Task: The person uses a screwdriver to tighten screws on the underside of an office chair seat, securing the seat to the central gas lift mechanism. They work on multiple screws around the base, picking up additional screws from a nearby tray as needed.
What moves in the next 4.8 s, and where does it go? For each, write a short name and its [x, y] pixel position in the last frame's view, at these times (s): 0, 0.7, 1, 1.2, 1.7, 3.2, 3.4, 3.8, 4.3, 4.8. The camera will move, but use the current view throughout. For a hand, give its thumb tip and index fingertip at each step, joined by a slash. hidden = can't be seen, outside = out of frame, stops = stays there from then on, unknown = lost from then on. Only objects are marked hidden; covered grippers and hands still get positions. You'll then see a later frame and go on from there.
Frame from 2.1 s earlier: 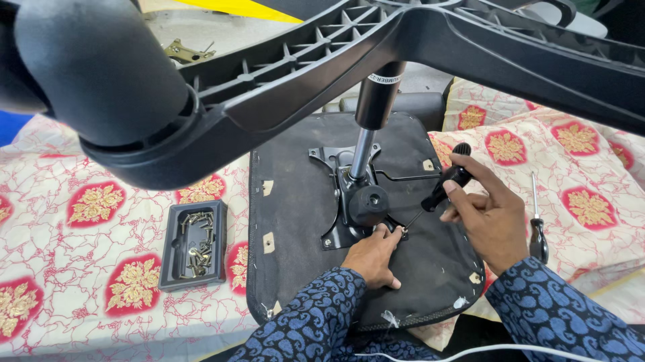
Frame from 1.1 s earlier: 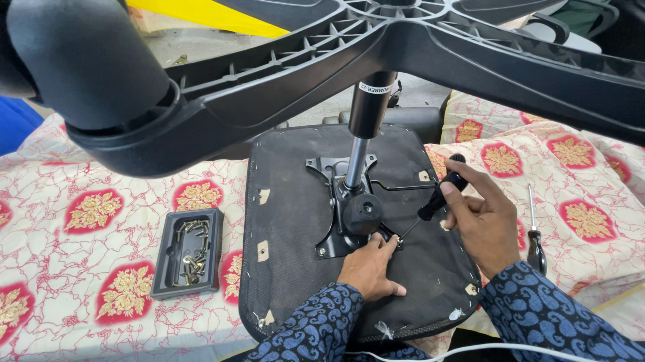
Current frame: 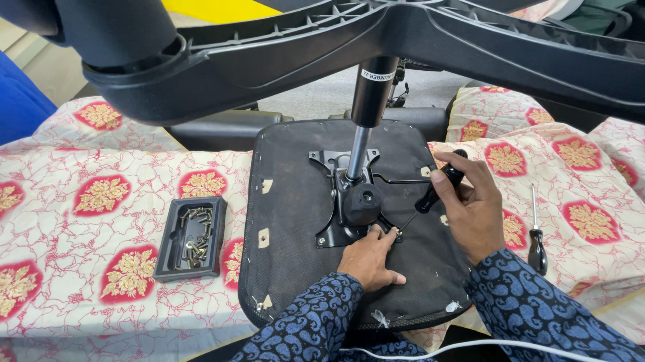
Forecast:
right hand: [435, 174]/[437, 152] [456, 177]/[454, 147] [446, 182]/[446, 160] [452, 177]/[450, 155] [444, 180]/[445, 157] [440, 170]/[444, 151] [452, 173]/[444, 143] [449, 168]/[447, 147] [447, 178]/[449, 157] [445, 175]/[446, 152]

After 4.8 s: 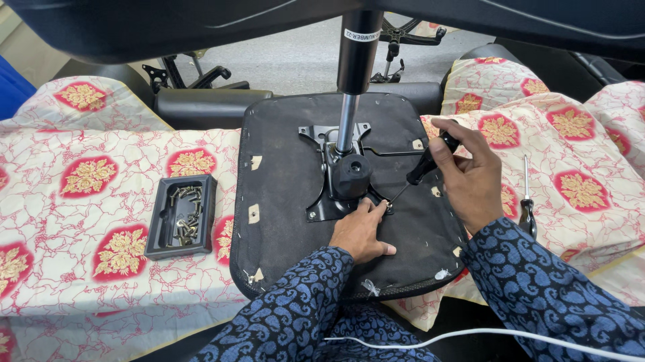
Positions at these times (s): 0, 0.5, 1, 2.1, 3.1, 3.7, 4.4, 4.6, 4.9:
right hand: [433, 140]/[435, 117] [429, 139]/[431, 116] [425, 145]/[430, 124] [436, 145]/[438, 126] [448, 144]/[451, 109] [457, 142]/[457, 113] [434, 145]/[437, 125] [438, 138]/[439, 121] [444, 142]/[445, 117]

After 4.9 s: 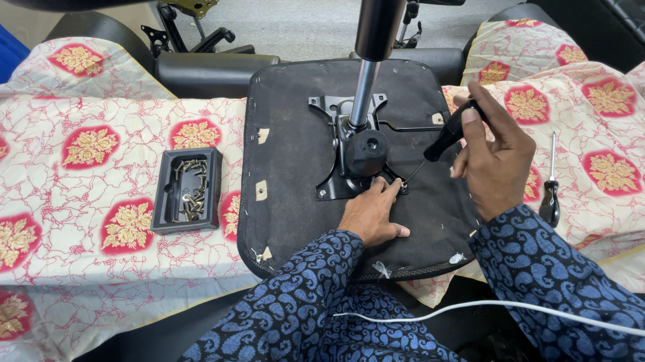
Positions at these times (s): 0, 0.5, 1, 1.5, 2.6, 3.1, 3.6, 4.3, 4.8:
right hand: [468, 119]/[471, 90] [466, 118]/[471, 84] [477, 114]/[468, 96] [467, 110]/[466, 96] [480, 119]/[485, 80] [474, 117]/[469, 90] [462, 121]/[471, 104] [472, 121]/[465, 94] [456, 121]/[460, 98]

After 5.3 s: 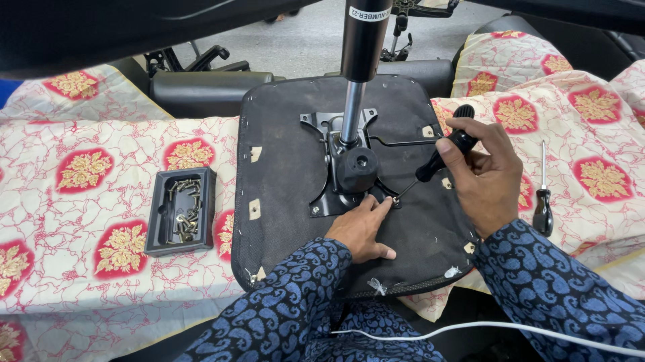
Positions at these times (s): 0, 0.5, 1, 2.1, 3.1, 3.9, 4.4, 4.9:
left hand: [392, 259]/[388, 199] [372, 272]/[393, 208] [381, 280]/[400, 210] [349, 263]/[349, 219] [340, 254]/[337, 215] [323, 236]/[294, 193] [322, 234]/[296, 194] [321, 238]/[297, 197]
right hand: [442, 142]/[450, 119] [443, 148]/[445, 121] [440, 147]/[441, 123] [436, 142]/[439, 124] [465, 140]/[461, 108] [431, 149]/[434, 132] [430, 146]/[434, 130] [437, 144]/[433, 132]

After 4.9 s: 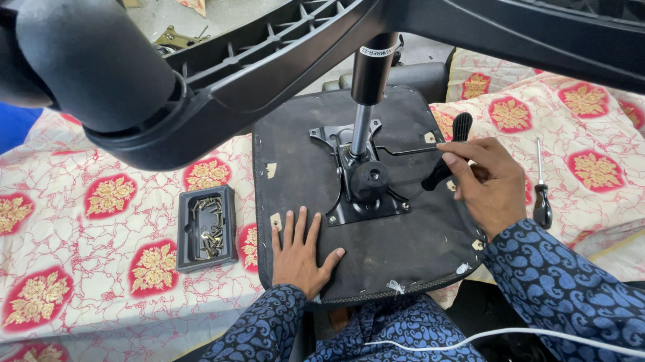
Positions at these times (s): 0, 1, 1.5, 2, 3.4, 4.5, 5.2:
right hand: [448, 158]/[444, 146] [458, 162]/[459, 141] [459, 154]/[461, 133] [459, 153]/[463, 122] [477, 153]/[484, 115] [467, 148]/[468, 124] [462, 145]/[465, 130]

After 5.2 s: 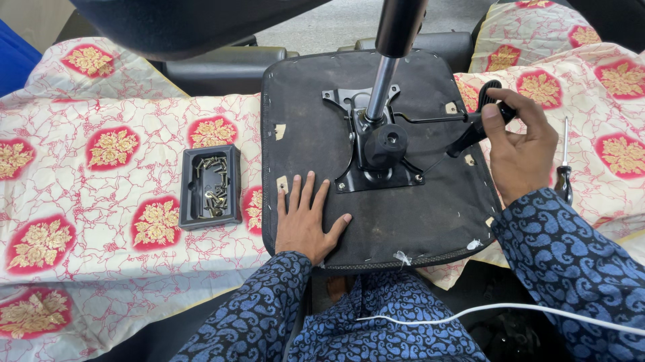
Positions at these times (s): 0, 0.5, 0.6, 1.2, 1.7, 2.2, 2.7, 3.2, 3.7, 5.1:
left hand: [348, 217]/[325, 180] [348, 217]/[325, 180] [349, 217]/[325, 179] [349, 216]/[325, 179] [350, 217]/[327, 179] [374, 216]/[363, 202] [419, 238]/[411, 208] [420, 238]/[413, 209] [420, 240]/[410, 210] [420, 240]/[407, 215]
right hand: [484, 110]/[489, 95] [485, 110]/[491, 92] [503, 111]/[498, 89] [490, 113]/[494, 93] [480, 110]/[489, 93] [477, 117]/[487, 95] [483, 120]/[489, 97] [478, 116]/[484, 96] [485, 116]/[486, 100] [500, 119]/[507, 85]

